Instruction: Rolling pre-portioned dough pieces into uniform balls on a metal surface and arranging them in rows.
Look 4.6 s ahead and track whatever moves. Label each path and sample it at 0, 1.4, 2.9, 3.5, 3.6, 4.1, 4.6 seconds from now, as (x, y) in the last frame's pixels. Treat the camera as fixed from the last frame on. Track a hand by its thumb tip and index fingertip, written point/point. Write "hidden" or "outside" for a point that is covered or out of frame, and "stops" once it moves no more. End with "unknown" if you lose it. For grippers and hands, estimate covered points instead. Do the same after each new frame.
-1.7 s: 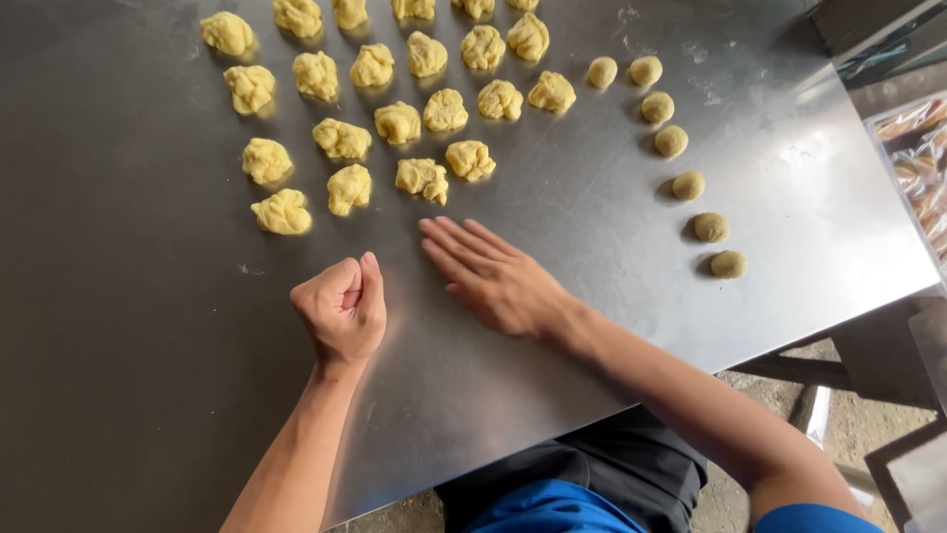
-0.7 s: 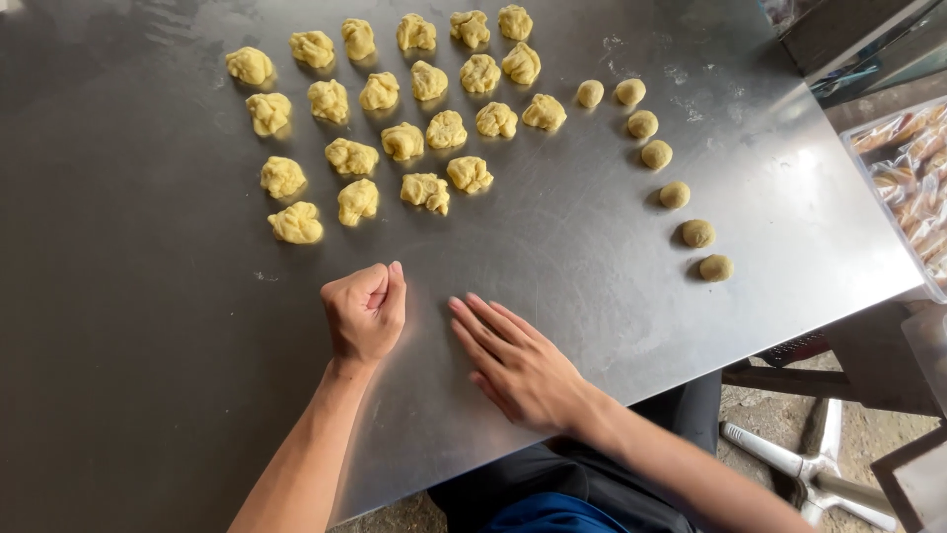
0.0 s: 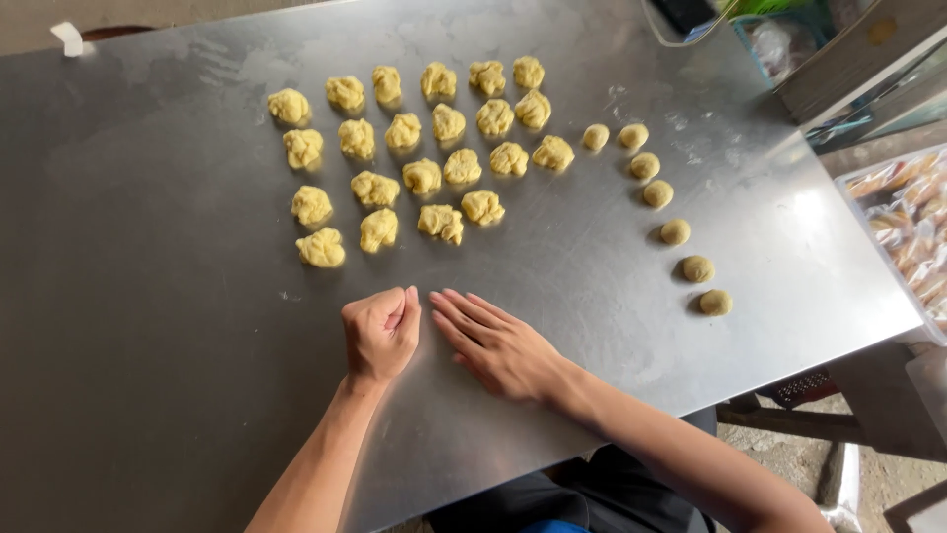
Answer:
left hand: (405, 287)/(384, 336) (409, 290)/(387, 338) (408, 283)/(387, 329) (449, 276)/(415, 309) (448, 274)/(415, 306) (427, 282)/(406, 309) (427, 278)/(403, 308)
right hand: (454, 356)/(432, 315) (479, 309)/(460, 271) (507, 364)/(489, 321) (504, 333)/(490, 290) (518, 361)/(503, 316) (507, 319)/(491, 273) (461, 305)/(446, 266)

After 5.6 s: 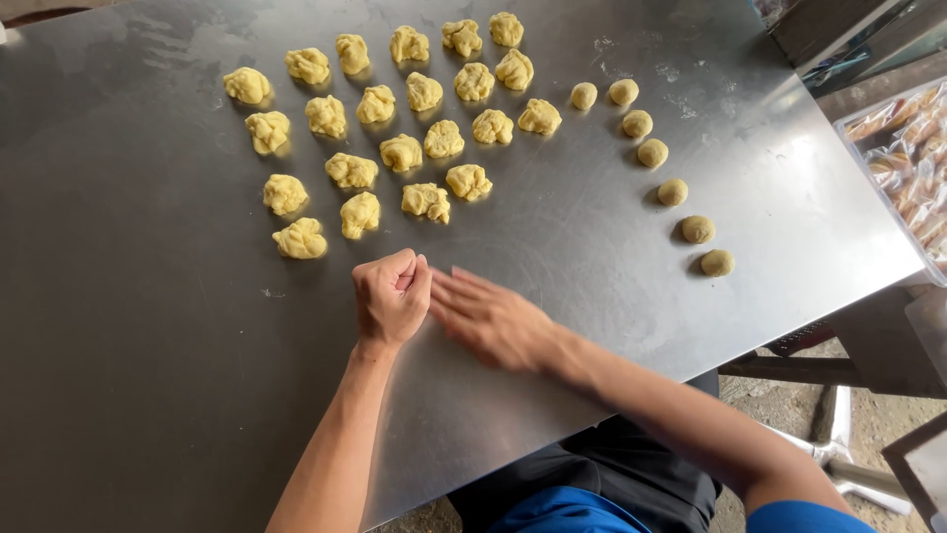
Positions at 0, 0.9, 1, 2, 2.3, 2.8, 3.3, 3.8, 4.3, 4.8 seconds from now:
right hand: (444, 330)/(419, 298) (523, 329)/(505, 284) (515, 354)/(497, 309) (502, 310)/(489, 269) (491, 336)/(484, 288) (570, 293)/(550, 276) (593, 302)/(568, 279) (554, 355)/(524, 304) (549, 352)/(518, 319) (551, 348)/(531, 335)

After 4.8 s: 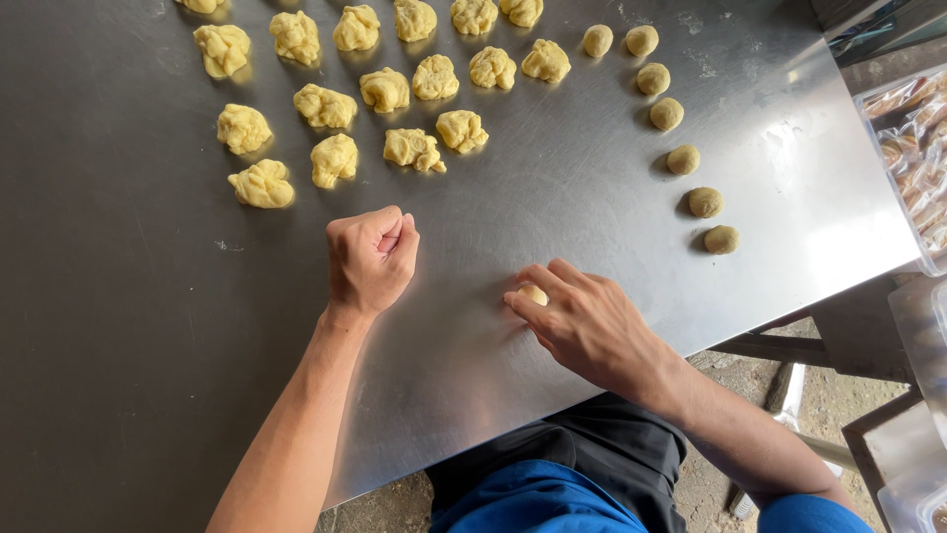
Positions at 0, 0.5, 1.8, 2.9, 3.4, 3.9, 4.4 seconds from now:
small smooth dough ball: (533, 296) (530, 299) (616, 76) stops
small smooth dough ball: (641, 40) (641, 40) (641, 40) (640, 39) (650, 19) (532, 309) hidden
right hand: (543, 322)/(522, 307) (544, 314)/(532, 314) (608, 95)/(602, 66) (628, 53)/(635, 17) (639, 23)/(641, 8) (535, 326)/(515, 317) (481, 340)/(461, 262)

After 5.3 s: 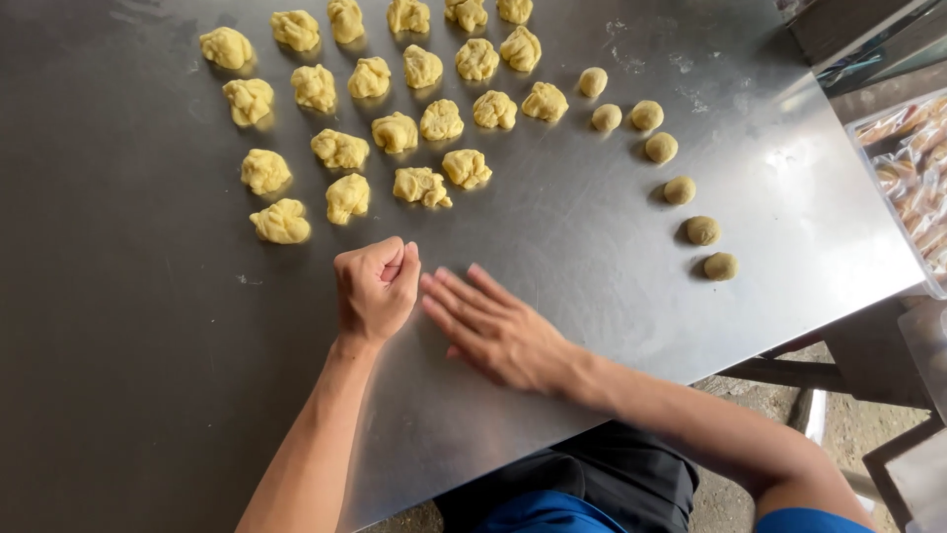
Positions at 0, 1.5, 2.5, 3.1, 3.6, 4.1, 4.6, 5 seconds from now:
right hand: (444, 352)/(422, 303) (449, 374)/(423, 342) (484, 378)/(456, 341) (451, 353)/(422, 325) (439, 338)/(412, 307) (437, 339)/(415, 310) (458, 353)/(437, 314) (462, 347)/(459, 283)

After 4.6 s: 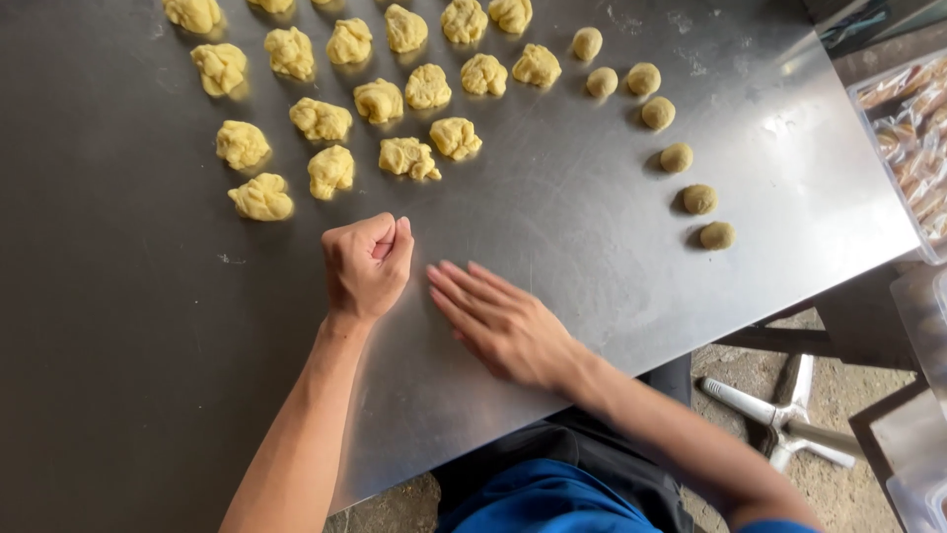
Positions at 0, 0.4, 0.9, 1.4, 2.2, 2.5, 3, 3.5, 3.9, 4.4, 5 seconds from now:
small smooth dough ball: hidden hidden (517, 306) (517, 306) (518, 304) (518, 304) (524, 306) (650, 25) (635, 31) (629, 39) (629, 39)
right hand: (449, 332)/(426, 293) (453, 325)/(448, 259) (523, 313)/(513, 264) (524, 341)/(498, 288) (527, 331)/(511, 312) (528, 323)/(519, 315) (533, 323)/(527, 315) (646, 40)/(652, 19) (631, 51)/(632, 22) (632, 51)/(633, 5) (640, 32)/(643, 13)

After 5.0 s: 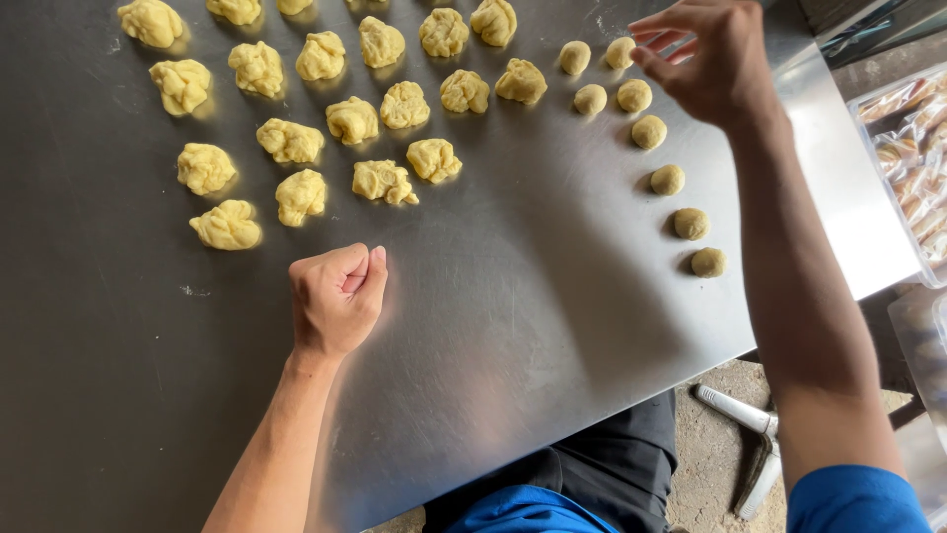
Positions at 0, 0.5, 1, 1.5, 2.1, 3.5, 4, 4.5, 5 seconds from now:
rough yellow dough piece: (434, 160) (434, 160) (436, 178) (509, 359) hidden hidden hidden hidden hidden
right hand: (627, 50)/(631, 30) (465, 173)/(452, 137) (450, 184)/(443, 177) (505, 367)/(502, 373) (449, 334)/(442, 260) (446, 354)/(443, 285) (457, 323)/(454, 256) (479, 360)/(461, 306) (447, 411)/(442, 342)

